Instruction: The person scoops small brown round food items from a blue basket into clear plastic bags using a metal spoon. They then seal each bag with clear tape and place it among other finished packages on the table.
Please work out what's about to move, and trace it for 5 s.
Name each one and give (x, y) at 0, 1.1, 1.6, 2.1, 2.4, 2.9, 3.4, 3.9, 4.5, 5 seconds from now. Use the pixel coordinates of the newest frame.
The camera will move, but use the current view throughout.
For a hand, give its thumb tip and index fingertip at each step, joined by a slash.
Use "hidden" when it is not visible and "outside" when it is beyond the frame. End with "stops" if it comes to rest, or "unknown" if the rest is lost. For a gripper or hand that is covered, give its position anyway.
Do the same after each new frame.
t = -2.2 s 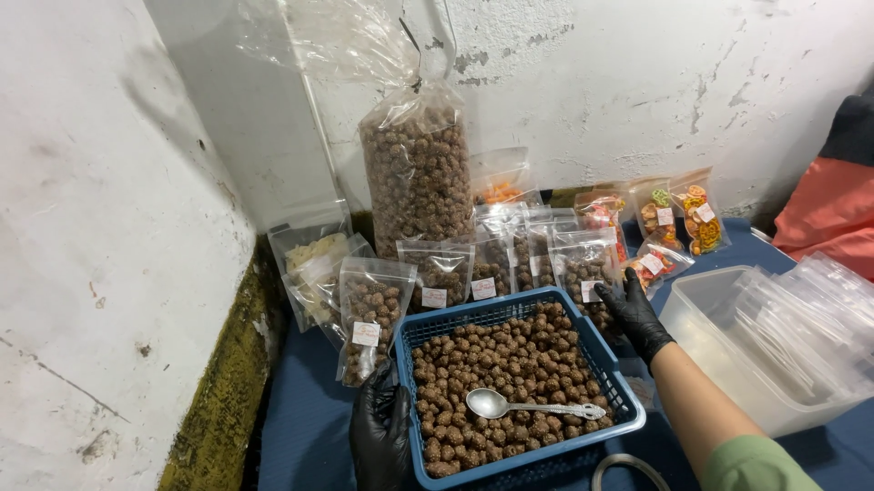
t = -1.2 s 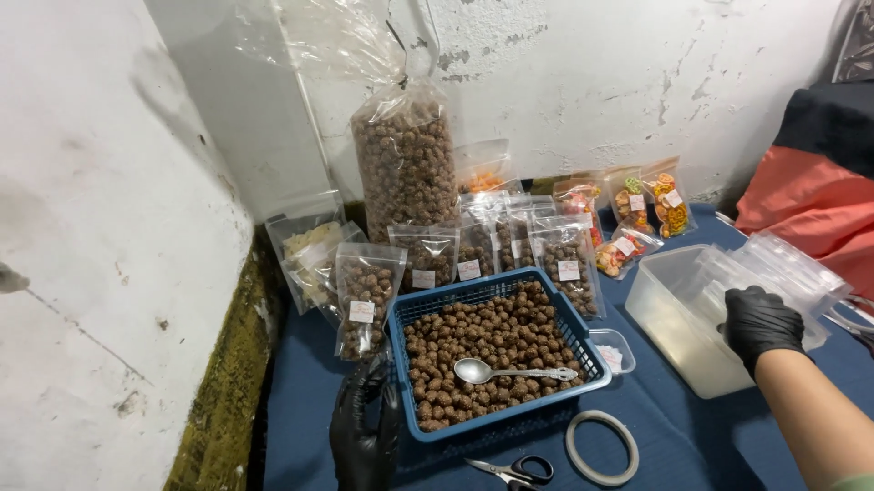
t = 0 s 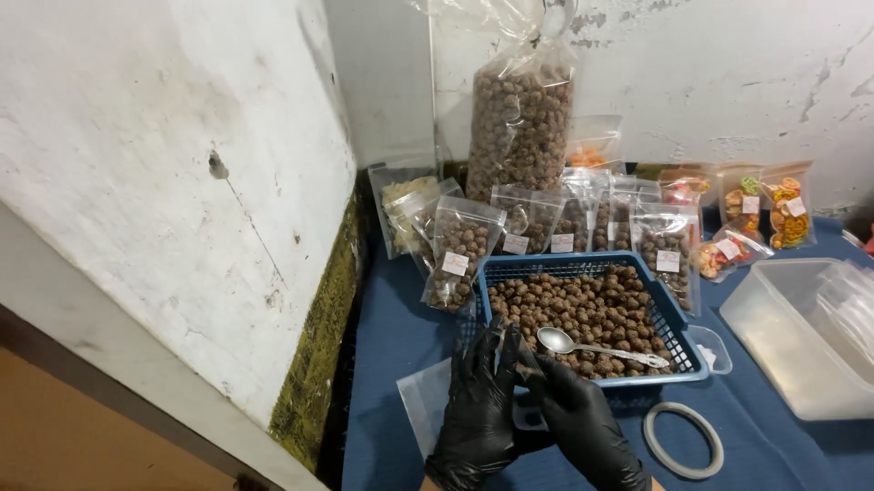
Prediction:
metal spoon: (594, 348) (588, 347) (587, 318) (602, 304) (598, 320) (583, 320) (551, 321) (600, 272) (600, 310) (564, 304)
clear plastic zip bag: (462, 396) (469, 387) (471, 376) (483, 355) (486, 356) stops
left hand: (564, 433)/(515, 328) (534, 409)/(496, 325) (533, 397)/(494, 318) (541, 369)/(513, 297) (546, 370)/(512, 297) (546, 373)/(512, 298) (556, 363)/(517, 291) (539, 361)/(496, 290) (544, 362)/(504, 292) (551, 370)/(509, 295)
right hand: (538, 387)/(528, 357) (614, 346)/(603, 340) (617, 307)/(614, 325) (647, 323)/(611, 294) (626, 318)/(607, 315) (611, 312)/(592, 310) (585, 320)/(560, 312) (629, 289)/(604, 269) (615, 299)/(605, 298) (590, 298)/(572, 293)

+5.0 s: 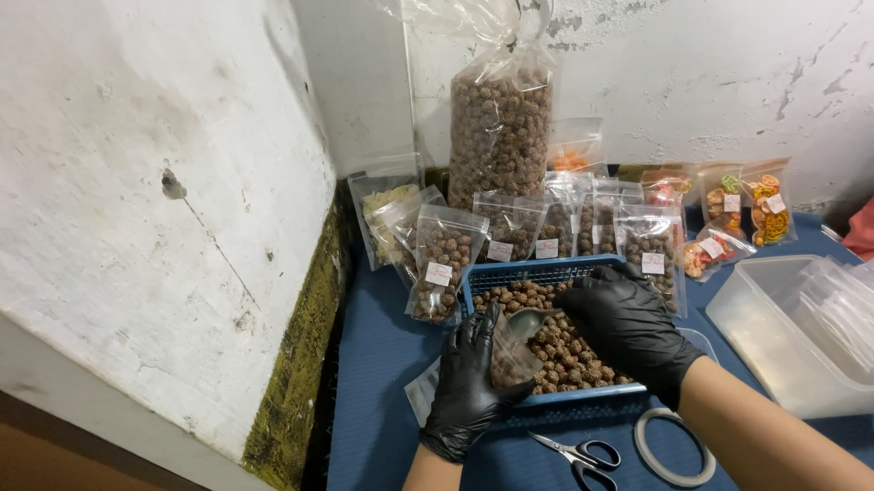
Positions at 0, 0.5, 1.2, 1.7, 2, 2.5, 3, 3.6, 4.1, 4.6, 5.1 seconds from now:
metal spoon: (549, 314) (620, 304) (580, 315) (599, 296) (597, 308) (582, 318) (567, 303) (591, 334) (571, 341) (551, 322) (585, 321)
right hand: (574, 308)/(556, 303) (654, 309)/(624, 300) (600, 307)/(586, 305) (626, 301)/(604, 296) (616, 304)/(601, 304) (604, 308)/(589, 306) (592, 303)/(573, 297) (613, 322)/(598, 324) (592, 331)/(578, 331) (573, 310)/(559, 308) (615, 314)/(592, 313)

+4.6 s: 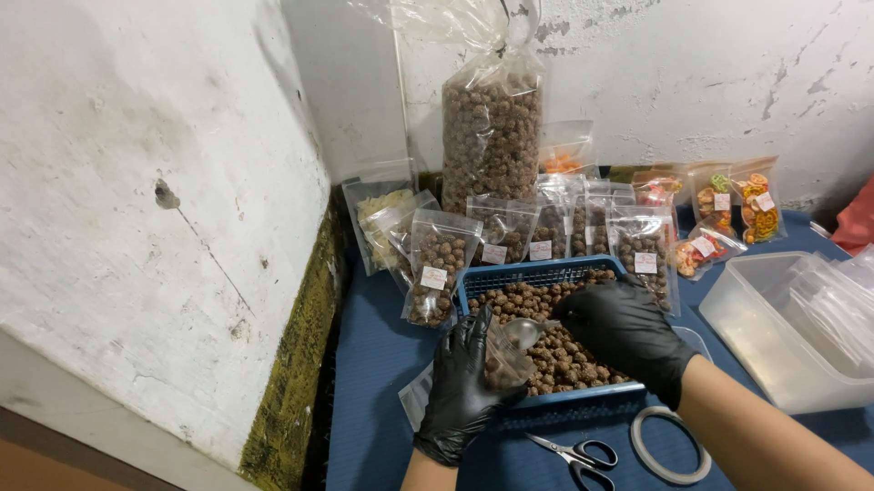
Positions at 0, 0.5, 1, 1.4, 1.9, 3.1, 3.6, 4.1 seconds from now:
metal spoon: (545, 325) (579, 323) (580, 330) (541, 320) (572, 304) (551, 326) (587, 313) (577, 329)
right hand: (566, 312)/(553, 310) (608, 315)/(586, 315) (597, 319)/(586, 319) (565, 307)/(548, 306) (597, 313)/(573, 297) (570, 317)/(555, 313) (613, 313)/(588, 306) (595, 318)/(584, 320)

